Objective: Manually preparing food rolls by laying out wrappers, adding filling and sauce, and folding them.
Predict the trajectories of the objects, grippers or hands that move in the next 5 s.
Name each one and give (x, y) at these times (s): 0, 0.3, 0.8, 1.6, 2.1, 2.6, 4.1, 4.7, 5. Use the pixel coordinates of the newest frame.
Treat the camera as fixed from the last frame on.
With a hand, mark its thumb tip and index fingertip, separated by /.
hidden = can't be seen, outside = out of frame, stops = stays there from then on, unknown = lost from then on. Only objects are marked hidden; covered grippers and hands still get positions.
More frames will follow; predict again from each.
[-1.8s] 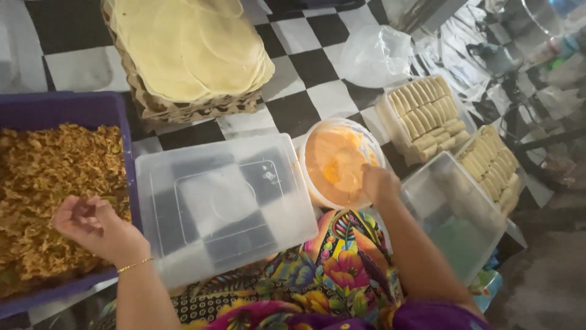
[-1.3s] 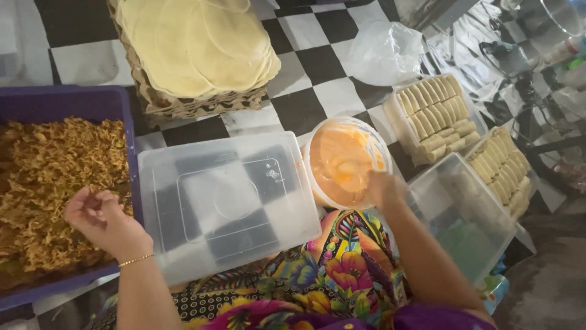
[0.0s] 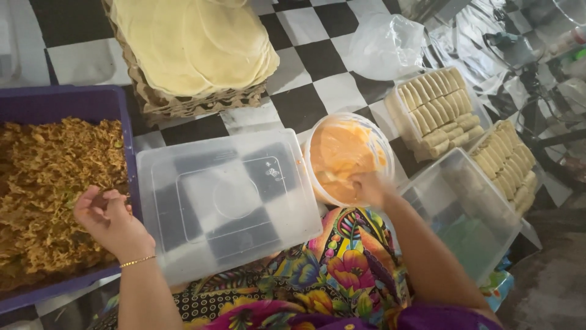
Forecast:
metal spoon: (342, 180) (346, 169) (360, 165) (366, 157) (348, 170) (359, 161) (352, 171) (349, 184) (353, 177)
left hand: (115, 200)/(94, 193) (114, 199)/(94, 192) (117, 196)/(99, 189) (118, 196)/(104, 190) stops
right hand: (358, 185)/(352, 180) (358, 183)/(356, 185) (375, 167)/(379, 171) (381, 162)/(382, 166) (358, 175)/(359, 177) (374, 161)/(376, 166) (361, 174)/(356, 176) (353, 196)/(362, 189) (371, 186)/(372, 188)

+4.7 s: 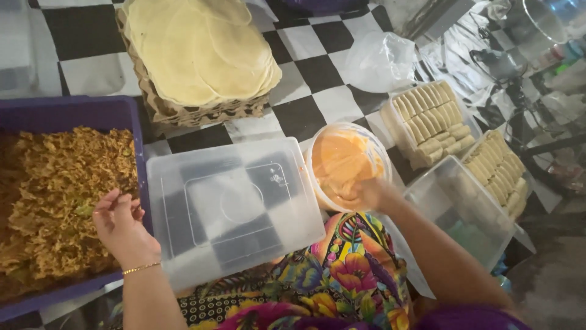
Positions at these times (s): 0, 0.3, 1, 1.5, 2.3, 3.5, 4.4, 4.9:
metal spoon: (346, 191) (349, 184) (344, 162) (342, 173) (365, 166) (362, 162) (357, 155) (349, 155)
right hand: (350, 202)/(358, 196) (367, 192)/(368, 194) (354, 166)/(351, 168) (351, 175)/(347, 178) (378, 165)/(381, 168) (375, 161)/(378, 164) (370, 154)/(373, 158) (359, 154)/(362, 159)

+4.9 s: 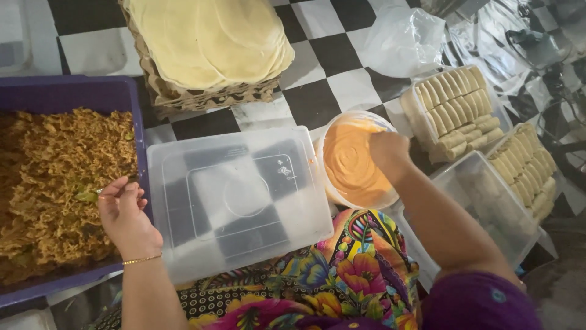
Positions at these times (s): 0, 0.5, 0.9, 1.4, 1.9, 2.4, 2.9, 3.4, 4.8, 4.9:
metal spoon: (367, 145) (367, 147) (373, 147) (363, 144) (353, 169) (373, 147) (383, 134) (370, 154) (385, 155) (394, 160)
right hand: (378, 145)/(381, 149) (379, 146)/(382, 150) (388, 146)/(393, 152) (374, 143)/(377, 149) (362, 173)/(360, 174) (388, 149)/(391, 154) (398, 138)/(400, 138) (382, 158)/(384, 160) (395, 156)/(397, 163) (410, 159)/(413, 165)

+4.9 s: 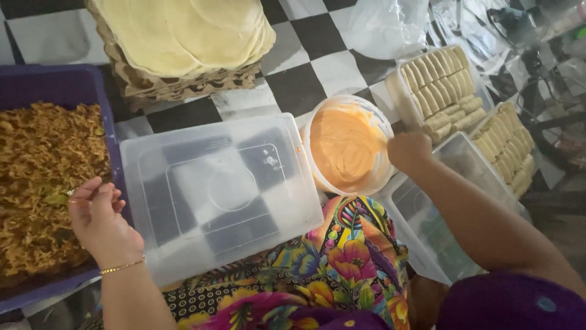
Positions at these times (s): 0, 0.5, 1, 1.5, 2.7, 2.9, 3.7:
metal spoon: (383, 149) (382, 141) (373, 136) (347, 167) (363, 193) (371, 179) (356, 164)
left hand: (104, 190)/(95, 184) (106, 189)/(97, 183) (109, 188)/(99, 183) (109, 191)/(99, 185) (139, 269)/(125, 265) outside outside
right hand: (398, 148)/(402, 155) (397, 138)/(398, 139) (386, 134)/(389, 140) (358, 176)/(364, 173) (381, 193)/(363, 194) (383, 185)/(384, 182) (363, 155)/(364, 160)

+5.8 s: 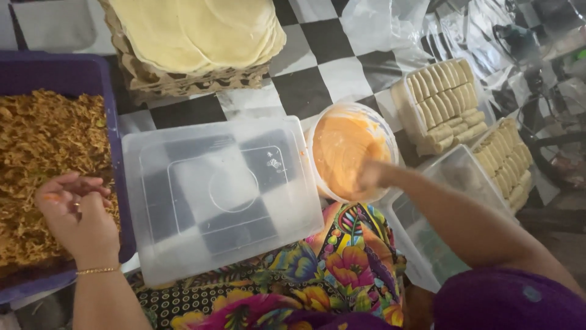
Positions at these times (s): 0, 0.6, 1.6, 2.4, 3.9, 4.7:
metal spoon: (358, 176) (369, 152) (338, 156) (335, 166) (369, 182) (385, 146)
left hand: (92, 200)/(70, 180) (95, 199)/(79, 180) (104, 195)/(93, 176) (104, 192)/(95, 175) (107, 188)/(98, 177) (107, 186)/(97, 172)
right hand: (359, 157)/(351, 164) (378, 152)/(381, 154) (346, 157)/(346, 157) (347, 167)/(348, 165) (370, 184)/(366, 181) (394, 158)/(397, 161)

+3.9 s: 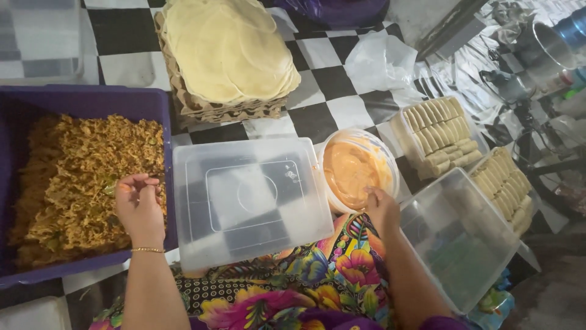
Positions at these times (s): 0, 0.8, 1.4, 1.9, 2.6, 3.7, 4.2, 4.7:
metal spoon: (368, 191) (381, 159) (353, 192) (379, 155) (380, 161) (354, 140) (369, 144) (357, 182)
right hand: (369, 192)/(365, 191) (389, 168)/(393, 171) (358, 193)/(364, 197) (391, 166)/(393, 165) (389, 169)/(388, 172) (363, 144)/(365, 146) (380, 151)/(383, 152) (356, 190)/(353, 184)

